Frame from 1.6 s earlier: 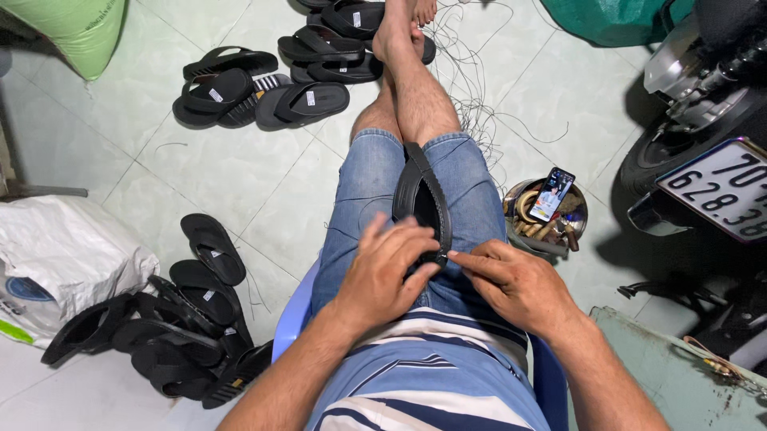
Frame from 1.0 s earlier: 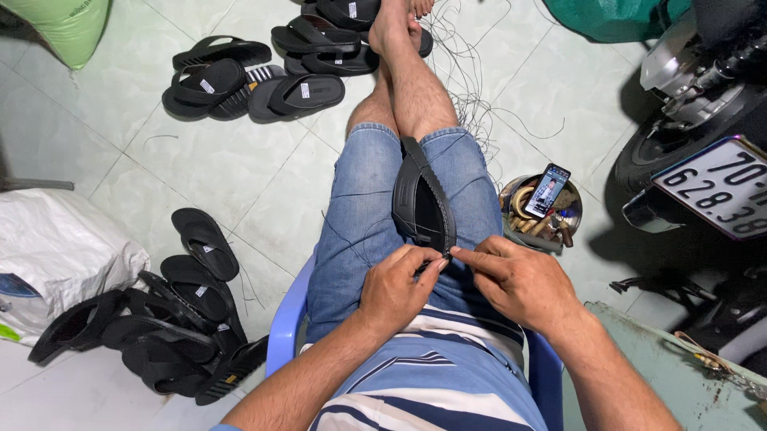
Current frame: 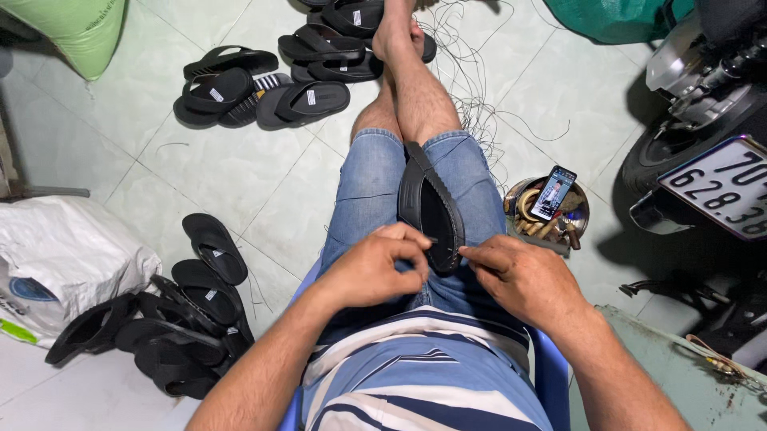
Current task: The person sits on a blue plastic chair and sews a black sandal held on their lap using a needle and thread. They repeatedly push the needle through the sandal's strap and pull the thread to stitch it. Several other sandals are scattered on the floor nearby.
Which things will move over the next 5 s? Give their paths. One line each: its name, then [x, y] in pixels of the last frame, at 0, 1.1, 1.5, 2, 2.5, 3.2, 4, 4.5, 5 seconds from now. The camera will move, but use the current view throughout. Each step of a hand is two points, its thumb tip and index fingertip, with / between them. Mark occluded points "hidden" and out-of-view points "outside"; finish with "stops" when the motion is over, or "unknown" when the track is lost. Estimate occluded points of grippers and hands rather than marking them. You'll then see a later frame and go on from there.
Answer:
wooden-handled stitching awl: [489, 261] [501, 268] [489, 268] [475, 260] [571, 235] [482, 261] [509, 249] [481, 260] [486, 260]
black sewing thread: [430, 253] [459, 248] [457, 260] [433, 261] [484, 249] [440, 256] [339, 229] [421, 256] [435, 262]
left hand: [421, 279]/[425, 277] [439, 249]/[461, 234] [440, 275]/[448, 226] [431, 277]/[437, 222] [418, 258]/[424, 252] [438, 280]/[438, 248] [253, 201]/[246, 204] [441, 262]/[439, 252] [452, 260]/[453, 255]
right hand: [477, 270]/[464, 256] [476, 273]/[470, 248] [463, 270]/[461, 266] [452, 263]/[439, 256] [584, 186]/[585, 191] [459, 260]/[451, 256] [487, 262]/[480, 235] [468, 265]/[454, 252] [478, 271]/[464, 258]

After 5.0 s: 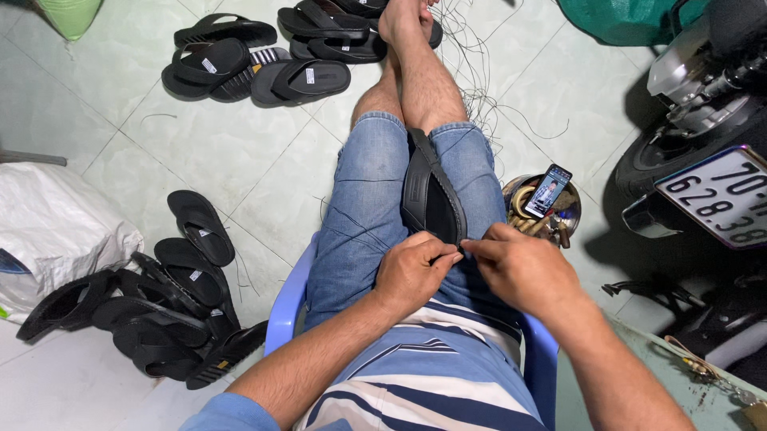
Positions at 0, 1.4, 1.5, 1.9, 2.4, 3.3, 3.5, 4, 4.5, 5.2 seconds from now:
wooden-handled stitching awl: [489, 255] [485, 266] [485, 267] [495, 275] [496, 259] [497, 264] [499, 261] [463, 267] [602, 239] [479, 256]
black sewing thread: [436, 255] [445, 249] [437, 246] [457, 255] [458, 256] [461, 260] [460, 254] [426, 264] [508, 242] [440, 257]
left hand: [455, 254]/[456, 249] [436, 263]/[459, 224] [426, 255]/[435, 221] [440, 254]/[462, 235] [438, 270]/[447, 220] [448, 268]/[456, 243] [446, 246]/[451, 242] [418, 271]/[423, 237] [414, 258]/[417, 253] [435, 269]/[434, 246]
right hand: [480, 266]/[466, 252] [467, 269]/[459, 255] [466, 268]/[457, 255] [488, 290]/[466, 264] [469, 259]/[467, 256] [471, 260]/[472, 256] [473, 258]/[475, 259] [441, 267]/[430, 261] [630, 194]/[625, 188] [454, 253]/[450, 250]

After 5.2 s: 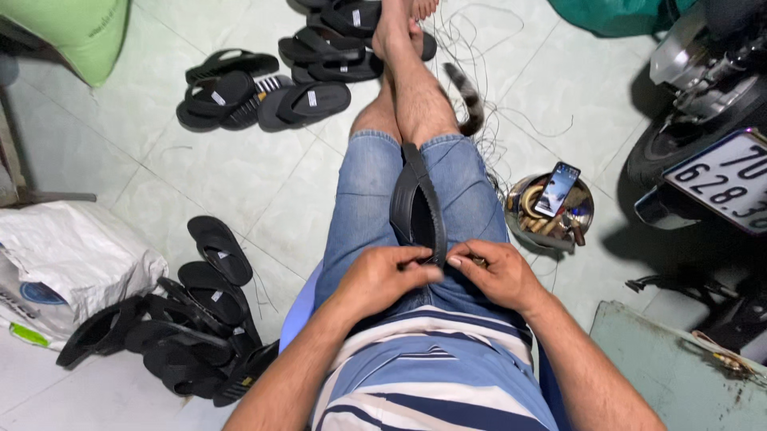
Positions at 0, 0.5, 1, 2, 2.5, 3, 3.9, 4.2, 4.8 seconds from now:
wooden-handled stitching awl: [476, 261] [490, 270] [472, 262] [479, 273] stops
black sewing thread: [437, 265] [452, 274] [406, 247] [441, 264] [436, 273] [442, 267] [426, 272] [433, 273] [440, 265]
left hand: [433, 277]/[431, 254] [448, 285]/[451, 259] [388, 245]/[397, 238] [443, 274]/[448, 266] [427, 293]/[428, 292] [436, 282]/[455, 253] [435, 277]/[430, 267] [442, 277]/[438, 270] [437, 279]/[449, 258]
right hand: [451, 260]/[447, 257] [460, 275]/[462, 283] [456, 269]/[445, 254] [467, 283]/[456, 269] [461, 283]/[450, 269] [468, 283]/[456, 268] [476, 284]/[457, 269] [470, 284]/[458, 267] [464, 281]/[453, 269]

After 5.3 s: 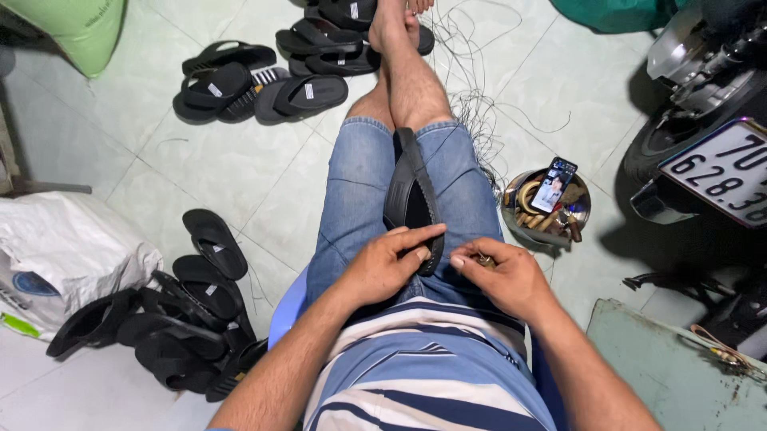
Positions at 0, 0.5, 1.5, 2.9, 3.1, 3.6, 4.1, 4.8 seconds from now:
wooden-handled stitching awl: [483, 260] [474, 263] [461, 261] [477, 251] stops
black sewing thread: [441, 254] [437, 258] [420, 261] [433, 245] [439, 259] [374, 227] [428, 250] [433, 249]
left hand: [422, 253]/[441, 226] [417, 266]/[422, 223] [413, 277]/[420, 239] [422, 243]/[429, 235] [434, 259]/[434, 232] [318, 203]/[306, 190] [438, 254]/[440, 252] [433, 257]/[436, 253]
right hand: [455, 261]/[455, 249] [444, 265]/[454, 271] [441, 258]/[430, 258] [451, 250]/[446, 246] [453, 260]/[451, 262] [465, 257]/[449, 243] [467, 265]/[452, 251] [461, 261]/[451, 250]

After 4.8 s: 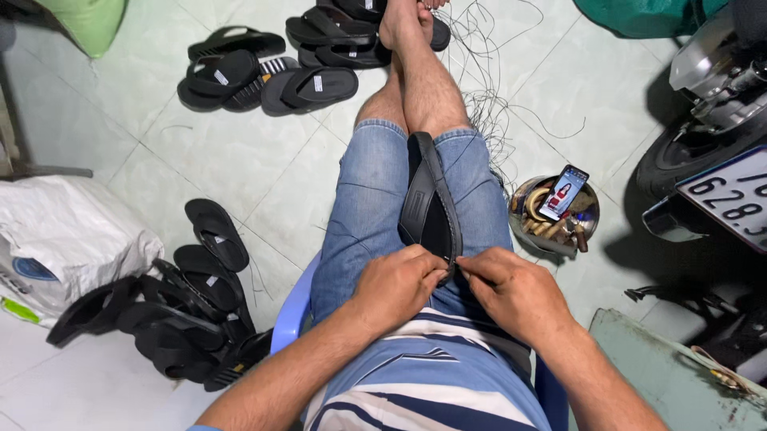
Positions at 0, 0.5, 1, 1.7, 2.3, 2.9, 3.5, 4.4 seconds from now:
wooden-handled stitching awl: [483, 272] [484, 276] [531, 278] [476, 285] [458, 275] [482, 274] [489, 282] [483, 270]
black sewing thread: [442, 265] [445, 262] [465, 258] [439, 280] [425, 270] [439, 279] [450, 280] [433, 264]
left hand: [442, 273]/[445, 269] [446, 264]/[454, 256] [450, 257]/[469, 245] [436, 286]/[441, 251] [428, 269]/[423, 242] [417, 289]/[428, 296] [439, 283]/[444, 249] [444, 270]/[445, 264]
right hand: [470, 278]/[459, 265] [465, 279]/[456, 266] [527, 293]/[500, 265] [449, 289]/[453, 289] [432, 278]/[427, 269] [457, 267]/[454, 259] [461, 285]/[460, 284] [475, 278]/[457, 264]

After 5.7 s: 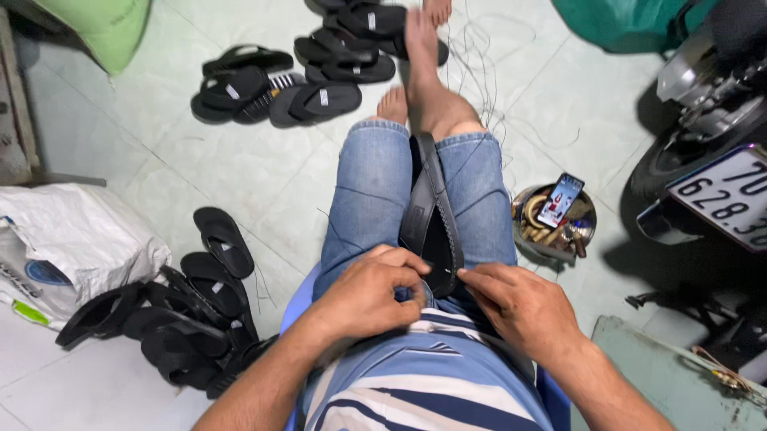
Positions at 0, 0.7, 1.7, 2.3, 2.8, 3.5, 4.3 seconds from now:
black flip-flop sandal: [430, 215] [406, 216] [435, 218] [433, 219] [423, 217] stops
wooden-handled stitching awl: [487, 286] [481, 281] [486, 286] [478, 291] [463, 285] [484, 285] [492, 284]
black sewing thread: [425, 285] [440, 265] [458, 285] [433, 290] [429, 288] [432, 288] [457, 291]
left hand: [414, 305]/[421, 306] [428, 271]/[445, 251] [451, 293]/[464, 258] [425, 307]/[425, 254] [430, 288]/[427, 256] [420, 292]/[426, 289] [453, 301]/[457, 267]
right hand: [471, 292]/[461, 274] [481, 302]/[455, 278] [460, 288]/[460, 288] [464, 291]/[443, 287] [437, 288]/[435, 280] [458, 282]/[458, 274] [464, 291]/[463, 287]

